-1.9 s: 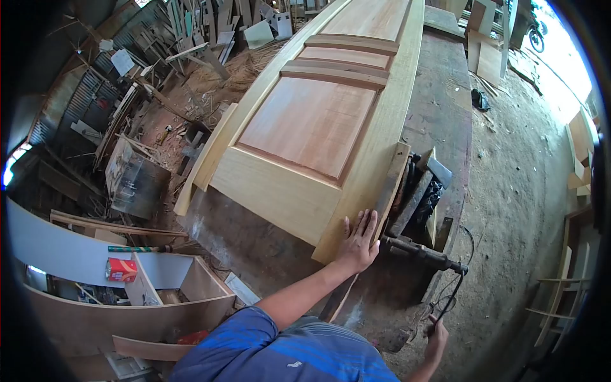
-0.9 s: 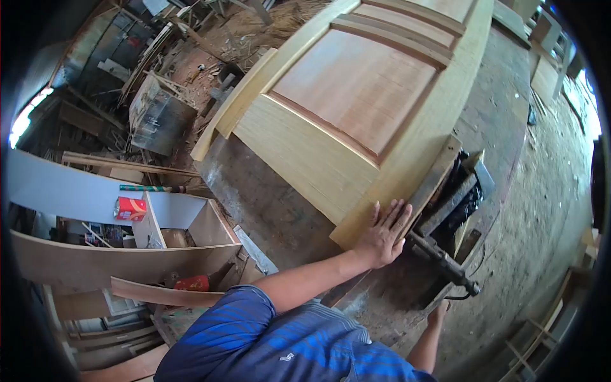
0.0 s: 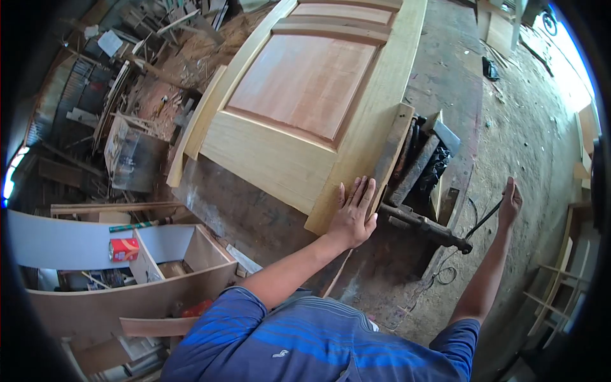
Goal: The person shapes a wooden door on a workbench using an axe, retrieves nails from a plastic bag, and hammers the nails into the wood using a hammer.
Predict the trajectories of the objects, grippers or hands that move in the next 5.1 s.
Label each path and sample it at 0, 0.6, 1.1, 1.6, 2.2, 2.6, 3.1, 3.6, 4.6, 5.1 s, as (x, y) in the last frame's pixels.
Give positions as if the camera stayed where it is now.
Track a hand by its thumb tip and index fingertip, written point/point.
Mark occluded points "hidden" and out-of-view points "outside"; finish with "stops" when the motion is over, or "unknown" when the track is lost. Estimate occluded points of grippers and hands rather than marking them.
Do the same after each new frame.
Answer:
metal clamp crank handle: (485, 219) (459, 250) (452, 277) (457, 268) (457, 266) (455, 280) (495, 247) (483, 225) (487, 212) (485, 211)
left hand: (375, 215)/(369, 178) (374, 213)/(369, 177) (373, 216)/(369, 181) (376, 216)/(367, 183) (375, 218)/(372, 187) (464, 274)/(475, 256) (480, 260)/(470, 243) (473, 246)/(463, 239) (478, 246)/(488, 221) (475, 243)/(487, 226)
right hand: (509, 180)/(503, 190) (457, 233)/(454, 229) (451, 287)/(436, 297) (449, 284)/(437, 297) (448, 283)/(430, 289) (446, 288)/(428, 293) (542, 223)/(532, 221) (517, 169)/(508, 174) (489, 169)/(486, 177) (494, 187)/(487, 197)

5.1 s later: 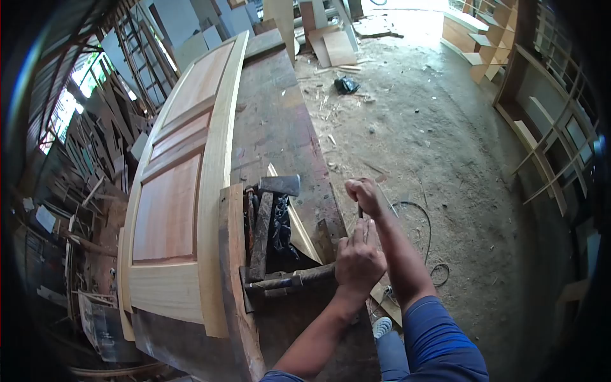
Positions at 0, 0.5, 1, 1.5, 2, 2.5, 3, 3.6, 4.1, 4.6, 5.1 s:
metal clamp crank handle: (360, 212) (360, 214) (362, 232) (363, 247) (364, 265) stops
axe with dark wooden handle: (264, 216) (264, 216) (264, 216) (264, 216) (264, 216) (264, 216) (264, 216) (265, 213) (180, 309) (193, 338) (194, 311)
left hand: (373, 250)/(370, 224) (374, 246)/(372, 223) (380, 257)/(374, 237) (387, 249)/(376, 239) (293, 333)/(296, 310) (198, 321)/(181, 292) (195, 307)/(180, 272) (192, 305)/(178, 269) (191, 302)/(179, 269) (172, 302)/(165, 273) unknown
right hand: (351, 183)/(356, 197) (348, 183)/(353, 197) (351, 219)/(355, 219) (359, 242)/(354, 238) (288, 335)/(305, 314) (230, 346)/(251, 324) (221, 345)/(248, 331) (246, 256)/(271, 253) (162, 334)/(172, 334) (183, 359)/(196, 364) (186, 341)/(200, 344)

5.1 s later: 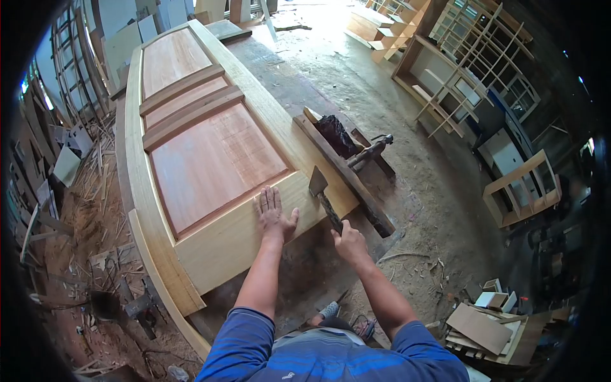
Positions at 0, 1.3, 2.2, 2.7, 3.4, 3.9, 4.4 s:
axe with dark wooden handle: (325, 201) (336, 223) (348, 259) (348, 259) (348, 262) stops
right hand: (333, 232)/(344, 226) (339, 255)/(349, 254) (338, 280)/(338, 289) (338, 280)/(338, 289) (338, 278)/(339, 284) (336, 283)/(338, 287) (341, 293)/(352, 290)

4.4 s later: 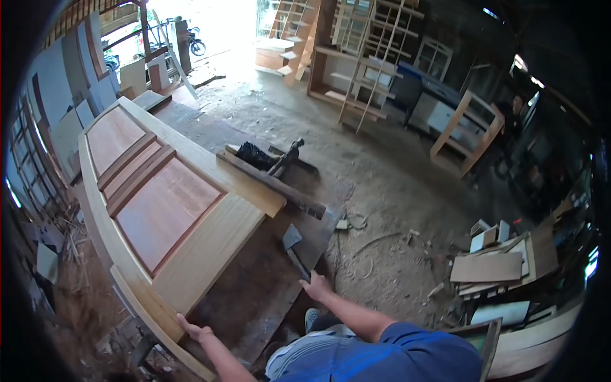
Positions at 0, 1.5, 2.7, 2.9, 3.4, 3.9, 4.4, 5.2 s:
axe with dark wooden handle: (296, 254) (167, 307) (185, 318) (189, 322) (144, 291) (153, 300) (181, 323) (187, 324)
left hand: (178, 313)/(184, 314) (166, 335)/(175, 320) (162, 332)/(170, 320) (166, 334)/(175, 322) (167, 332)/(174, 320) stops
right hand: (301, 280)/(312, 275) (182, 330)/(179, 318) (209, 331)/(213, 322) (212, 335)/(217, 327) (167, 319)/(159, 300) (179, 318)/(166, 300) (211, 339)/(197, 324) (209, 341)/(200, 326)

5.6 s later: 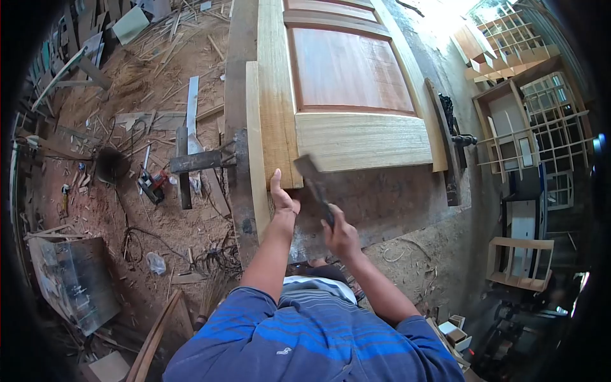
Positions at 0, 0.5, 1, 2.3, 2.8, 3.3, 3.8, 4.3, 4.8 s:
axe with dark wooden handle: (316, 186) (334, 197) (362, 212) (316, 123) (368, 185) (449, 140) (439, 138) (444, 164) (439, 156)
left hand: (276, 169)/(282, 165) (277, 171)/(285, 169) (311, 160)/(302, 146) (313, 158)/(297, 143) (318, 162)/(312, 151) (380, 145)/(365, 114) (380, 141)/(364, 114) (393, 171)/(377, 151) (376, 175)/(379, 156)
right hand: (324, 221)/(332, 204) (341, 235)/(346, 221) (371, 243)/(373, 232) (337, 170)/(335, 140) (374, 226)/(376, 200) (439, 171)/(451, 153) (437, 171)/(445, 151) (438, 191)/(447, 169) (436, 178)/(443, 161)

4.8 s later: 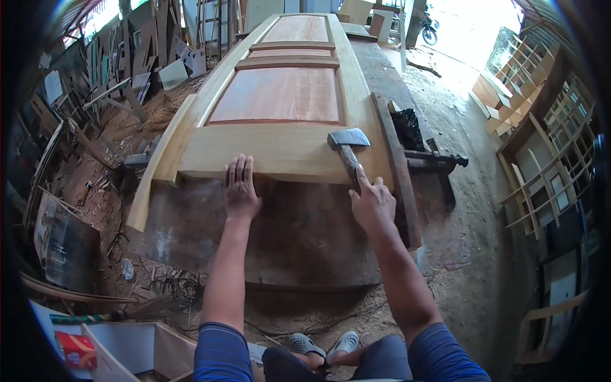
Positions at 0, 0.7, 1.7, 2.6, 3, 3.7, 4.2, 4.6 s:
axe with dark wooden handle: (349, 155) (383, 183) (342, 243) (326, 312) (324, 316) (331, 313) (352, 280) (346, 269)
left hand: (256, 186)/(248, 156) (247, 166)/(248, 156) (249, 177)/(246, 160) (337, 330)/(309, 296) (332, 323)/(321, 307) (344, 316)/(330, 308) (351, 278)/(329, 236) (322, 254)/(313, 236)
right hand: (352, 193)/(363, 166) (397, 189)/(399, 177) (380, 264)/(373, 251) (326, 321)/(329, 310) (322, 321)/(322, 309) (335, 323)/(330, 308) (359, 306)/(360, 289) (352, 293)/(352, 291)

